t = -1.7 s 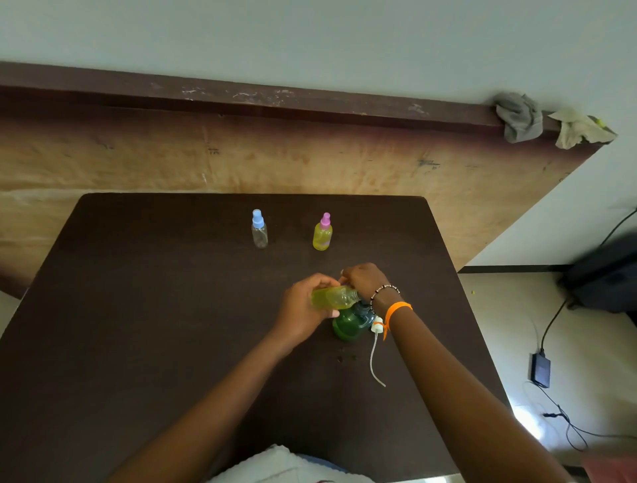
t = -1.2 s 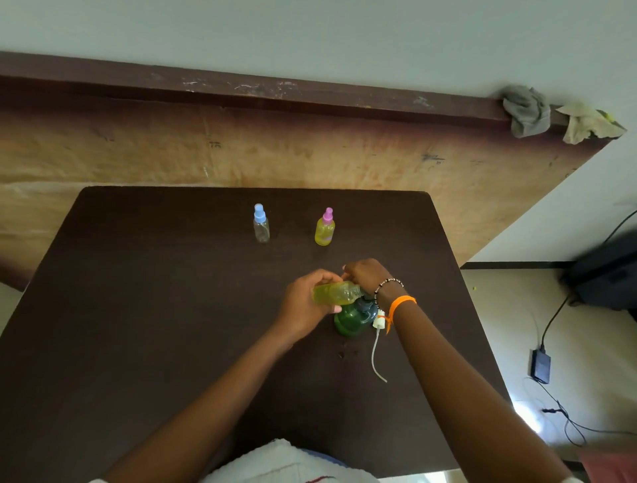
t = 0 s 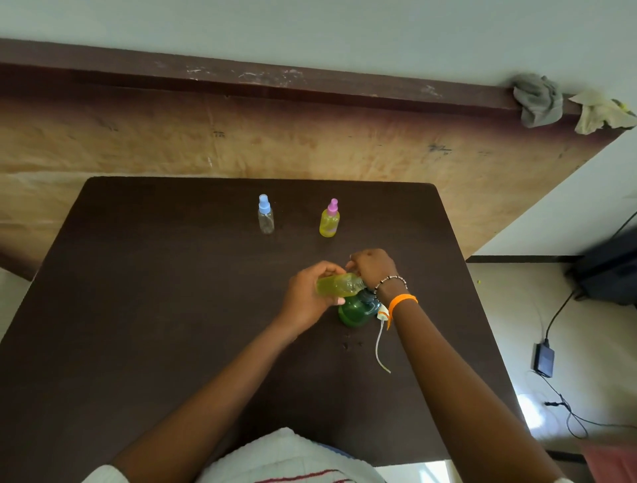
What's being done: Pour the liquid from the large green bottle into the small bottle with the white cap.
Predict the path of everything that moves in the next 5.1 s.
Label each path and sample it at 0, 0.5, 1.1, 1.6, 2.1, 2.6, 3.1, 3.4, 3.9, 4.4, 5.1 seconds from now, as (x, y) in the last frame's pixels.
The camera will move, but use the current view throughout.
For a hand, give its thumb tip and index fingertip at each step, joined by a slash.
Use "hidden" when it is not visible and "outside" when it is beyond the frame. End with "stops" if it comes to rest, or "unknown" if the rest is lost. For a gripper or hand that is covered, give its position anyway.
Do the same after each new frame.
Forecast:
right hand: (353, 256)/(345, 271) (345, 256)/(343, 270) (356, 234)/(349, 261) (367, 226)/(361, 252) (369, 223)/(361, 252) (369, 223)/(365, 250) (369, 222)/(365, 251) (374, 219)/(363, 250) (375, 216)/(361, 249) (371, 220)/(362, 252) (376, 215)/(361, 248)

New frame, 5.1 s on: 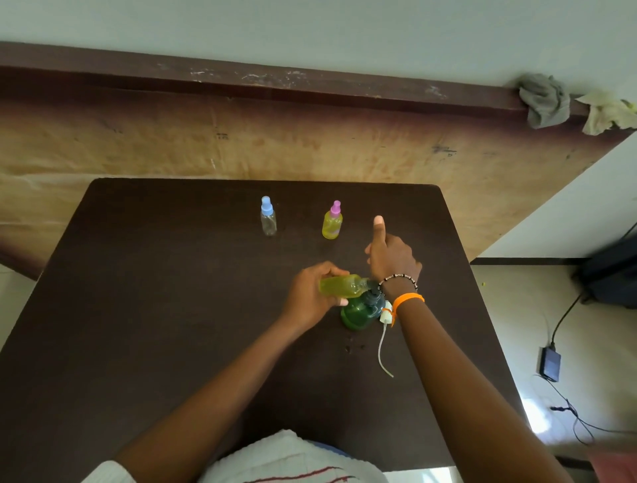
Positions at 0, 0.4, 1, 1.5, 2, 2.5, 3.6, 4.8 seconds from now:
right hand: (380, 218)/(365, 251) (374, 226)/(367, 254) (373, 225)/(365, 257) (374, 227)/(370, 259) (376, 230)/(367, 263) (378, 225)/(365, 260) (373, 232)/(363, 267) (379, 228)/(356, 268)

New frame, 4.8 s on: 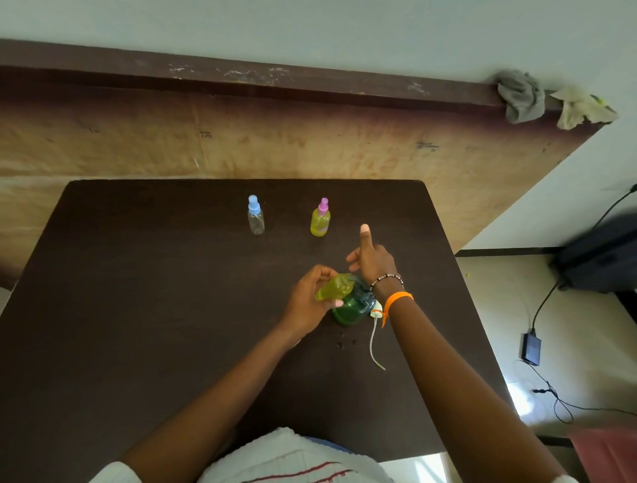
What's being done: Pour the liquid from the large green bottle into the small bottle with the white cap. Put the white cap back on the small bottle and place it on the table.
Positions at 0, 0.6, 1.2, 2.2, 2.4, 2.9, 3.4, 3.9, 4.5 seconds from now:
small clear bottle for the white cap: (334, 289) (322, 286) (326, 253) (330, 244) (331, 246) (332, 238) (340, 240) (342, 242) (332, 234)
white spray cap with tube: (376, 311) (377, 302) (431, 195) (345, 198) (356, 208) (361, 190) (367, 194) (370, 190) (350, 180)
left hand: (343, 303)/(339, 279) (329, 299)/(323, 276) (332, 265)/(327, 237) (336, 254)/(338, 216) (338, 254)/(342, 216) (344, 245)/(344, 202) (350, 247)/(348, 207) (349, 246)/(354, 209) (345, 238)/(348, 194)
right hand: (366, 224)/(345, 264) (371, 299)/(377, 314) (423, 197)/(419, 189) (341, 204)/(332, 198) (350, 214)/(334, 197) (328, 199)/(358, 203) (354, 210)/(348, 201) (366, 205)/(353, 177) (327, 201)/(341, 173)

